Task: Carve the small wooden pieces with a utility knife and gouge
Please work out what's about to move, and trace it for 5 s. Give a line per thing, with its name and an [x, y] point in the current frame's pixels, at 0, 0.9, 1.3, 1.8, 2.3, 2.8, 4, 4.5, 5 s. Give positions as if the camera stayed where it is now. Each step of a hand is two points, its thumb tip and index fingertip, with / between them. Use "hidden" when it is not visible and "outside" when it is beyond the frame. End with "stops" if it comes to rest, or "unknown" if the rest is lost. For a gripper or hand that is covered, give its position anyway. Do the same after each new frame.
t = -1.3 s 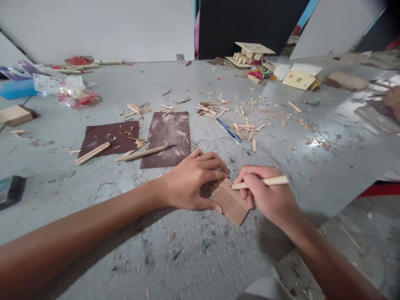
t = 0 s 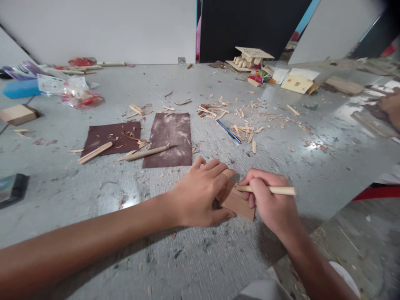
small wooden block: [238, 201] [240, 197] [240, 197] [240, 197] [239, 197] [259, 205] [248, 202] [233, 208] [231, 208]
carving gouge with pale wooden handle: [266, 190] [270, 197] [273, 197] [273, 198] [291, 197] [308, 208] [300, 203] [295, 201] [270, 199]
left hand: [236, 218]/[236, 179] [242, 217]/[233, 185] [241, 218]/[232, 185] [240, 218]/[231, 186] [238, 220]/[233, 183] [248, 231]/[258, 177] [238, 225]/[248, 179] [222, 223]/[240, 189] [219, 223]/[238, 191]
right hand: [250, 181]/[246, 196] [254, 186]/[248, 199] [256, 187]/[250, 199] [258, 190]/[252, 202] [273, 177]/[258, 179] [298, 193]/[281, 188] [273, 189]/[267, 194] [279, 177]/[262, 169] [250, 185]/[240, 197]

